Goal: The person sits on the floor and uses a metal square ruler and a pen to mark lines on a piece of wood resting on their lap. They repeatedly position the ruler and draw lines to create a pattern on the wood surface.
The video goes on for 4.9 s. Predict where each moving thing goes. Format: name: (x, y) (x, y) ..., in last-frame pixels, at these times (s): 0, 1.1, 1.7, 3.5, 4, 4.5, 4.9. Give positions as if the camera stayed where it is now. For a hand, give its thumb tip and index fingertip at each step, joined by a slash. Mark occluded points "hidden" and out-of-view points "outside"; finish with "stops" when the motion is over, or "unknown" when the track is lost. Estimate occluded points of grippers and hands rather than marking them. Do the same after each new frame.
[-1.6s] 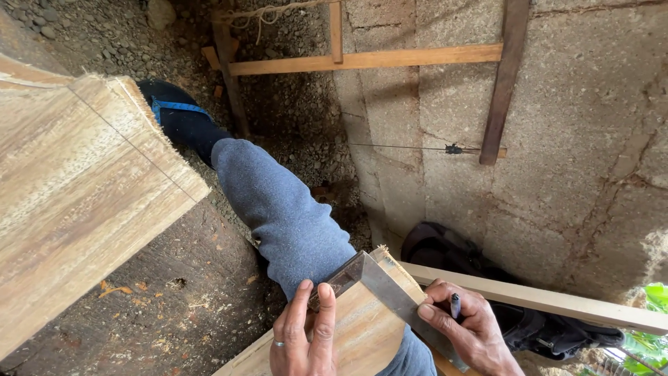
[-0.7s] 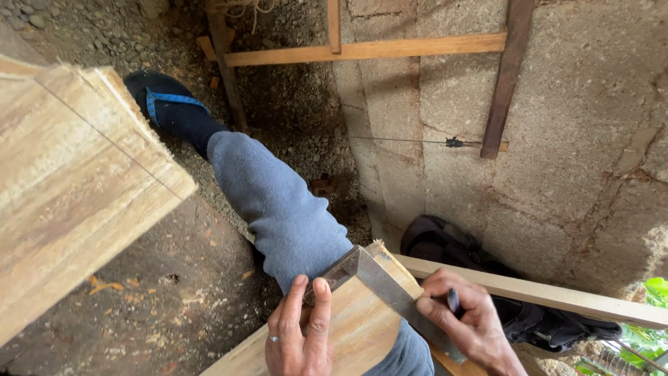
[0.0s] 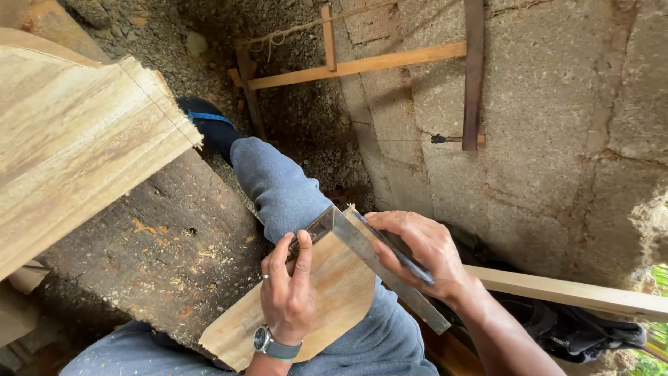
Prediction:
metal try square: (378, 263) (377, 265) (489, 292) hidden hidden (341, 270) (476, 303)
dark blue pen: (402, 257) (422, 294) (499, 320) hidden hidden hidden (460, 358)
curved wooden board: (308, 303) (289, 271) (280, 258) outside outside outside hidden
curved wooden board with slotted edge: hidden (35, 246) (35, 246) (22, 245) (25, 241) outside outside
left hand: (288, 257)/(303, 237) (306, 261)/(309, 240) (315, 351)/(331, 331) (87, 230)/(43, 275) (60, 226)/(39, 254) outside outside
right hand: (374, 245)/(372, 226) (404, 300)/(397, 298) (486, 316)/(468, 309) unknown

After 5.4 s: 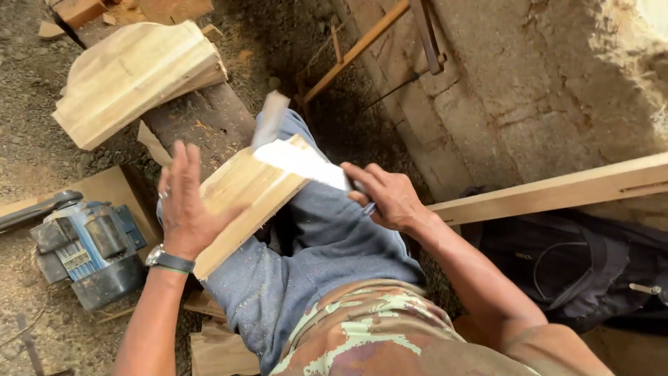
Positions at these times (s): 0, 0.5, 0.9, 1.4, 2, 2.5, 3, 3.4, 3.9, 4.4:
metal try square: (303, 163) (295, 171) (282, 132) (280, 124) (280, 124) (280, 124) (280, 124) (282, 124) (276, 126) (275, 129)
dark blue pen: (368, 208) (420, 209) (341, 186) (333, 170) (338, 169) (337, 168) (336, 170) (358, 149) (330, 123) (311, 128)
curved wooden board with slotted edge: (245, 198) (258, 194) (254, 188) (258, 174) (260, 171) (260, 172) (261, 172) (258, 173) (247, 182) (242, 191)
left hand: (253, 207)/(199, 151) (279, 231)/(289, 215) (303, 193)/(305, 163) (310, 201)/(301, 150) (306, 197)/(306, 156) (307, 198)/(307, 158) (307, 197)/(307, 157) (307, 196)/(307, 155) (306, 200)/(303, 155) (305, 203)/(303, 156)
right hand: (353, 197)/(342, 167) (393, 168)/(387, 153) (319, 188)/(320, 189) (312, 175)/(311, 177) (315, 171)/(314, 174) (316, 173)/(315, 177) (315, 174)/(314, 178) (334, 148)/(336, 157) (313, 124)/(305, 118) (299, 130)/(294, 129)

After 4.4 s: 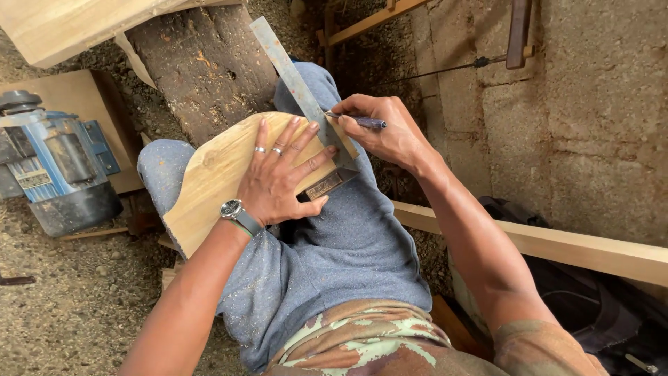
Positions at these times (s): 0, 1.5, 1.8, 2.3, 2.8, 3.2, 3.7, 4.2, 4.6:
metal try square: (308, 104) (406, 95) (461, 109) (444, 112) (376, 109) (290, 79) (271, 88) stops
dark blue pen: (358, 120) (463, 192) (478, 212) (482, 212) (441, 218) (365, 186) (375, 193) stops
curved wooden board with slotted edge: (254, 180) (255, 176) (265, 186) (267, 215) (259, 217) (253, 174) (255, 149) stops
left hand: (325, 203)/(337, 149) (261, 190)/(266, 167) (242, 182)/(239, 146) (261, 172)/(264, 171) (273, 240)/(293, 208) (327, 203)/(314, 160) (317, 185)/(326, 165) stops
right hand: (343, 121)/(336, 114) (432, 188)/(420, 184) (448, 206)/(433, 200) (452, 205)/(436, 197) (411, 218)/(402, 219) (341, 184)/(336, 200) (340, 192)/(340, 195) stops

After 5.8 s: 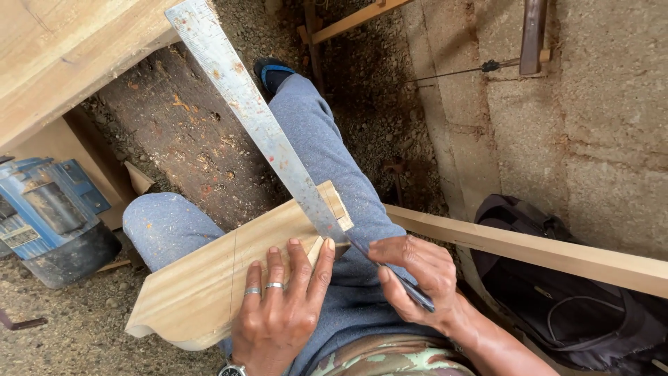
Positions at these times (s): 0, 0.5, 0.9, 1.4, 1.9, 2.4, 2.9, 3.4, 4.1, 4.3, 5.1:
metal try square: (271, 141) (272, 146) (288, 201) (441, 154) (305, 153) (325, 153) (330, 157) (331, 157) (331, 159) (334, 155) (330, 163)
dark blue pen: (397, 278) (368, 248) (398, 270) (468, 294) (390, 245) (391, 237) (394, 237) (393, 238) (396, 238) (464, 220) (430, 240)
curved wooden board with slotted edge: (236, 272) (241, 289) (250, 296) (271, 346) (328, 293) (340, 282) (346, 269) (342, 272) (340, 273) (330, 259) (309, 296)
left hand: (312, 280)/(327, 241) (333, 283)/(331, 253) (248, 325)/(240, 292) (256, 337)/(235, 330) (350, 292)/(323, 245) (353, 268)/(368, 234) (350, 260)/(365, 230) (349, 260)/(364, 230) (350, 259)/(364, 230) (342, 251)/(356, 218) (347, 266)/(360, 229)
right hand: (384, 267)/(371, 257) (341, 246)/(340, 255) (369, 265)/(374, 277) (434, 284)/(423, 282) (365, 243)/(355, 245) (364, 236)/(358, 242) (365, 240)/(356, 241) (369, 240)/(356, 239) (372, 240)/(361, 236) (459, 181)/(443, 193) (421, 245)/(403, 230)

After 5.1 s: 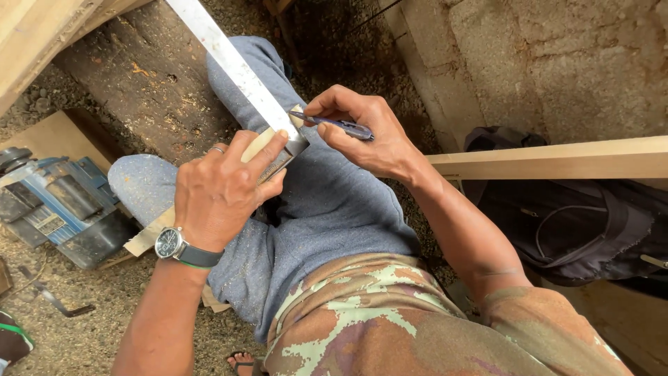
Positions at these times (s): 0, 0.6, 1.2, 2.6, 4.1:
metal try square: (238, 71) (242, 79) (347, 124) (287, 118) (262, 89)
dark blue pen: (334, 124) (373, 135) (407, 227) (358, 135) (270, 84)
curved wooden board with slotted edge: (219, 178) (223, 180) (237, 204) (217, 128) (225, 101)
left hand: (282, 175)/(282, 134) (282, 179)/(286, 145) (339, 246)/(347, 223) (224, 106)/(224, 104) (228, 102)/(223, 97)
right hand: (324, 129)/(307, 118) (338, 139)/(340, 152) (373, 218)/(381, 231) (335, 139)/(331, 136) (267, 88)/(262, 81)

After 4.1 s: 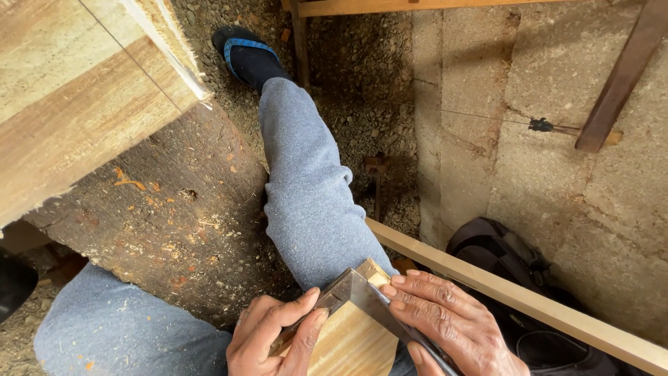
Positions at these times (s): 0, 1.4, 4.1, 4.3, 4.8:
metal try square: (386, 313) (519, 354) hidden hidden hidden
dark blue pen: (417, 336) outside hidden hidden hidden
curved wooden board with slotted edge: (339, 339) outside outside outside outside
left hand: (321, 305)/(313, 294) outside outside outside outside
right hand: (412, 341)/(391, 305) outside/(502, 365) unknown

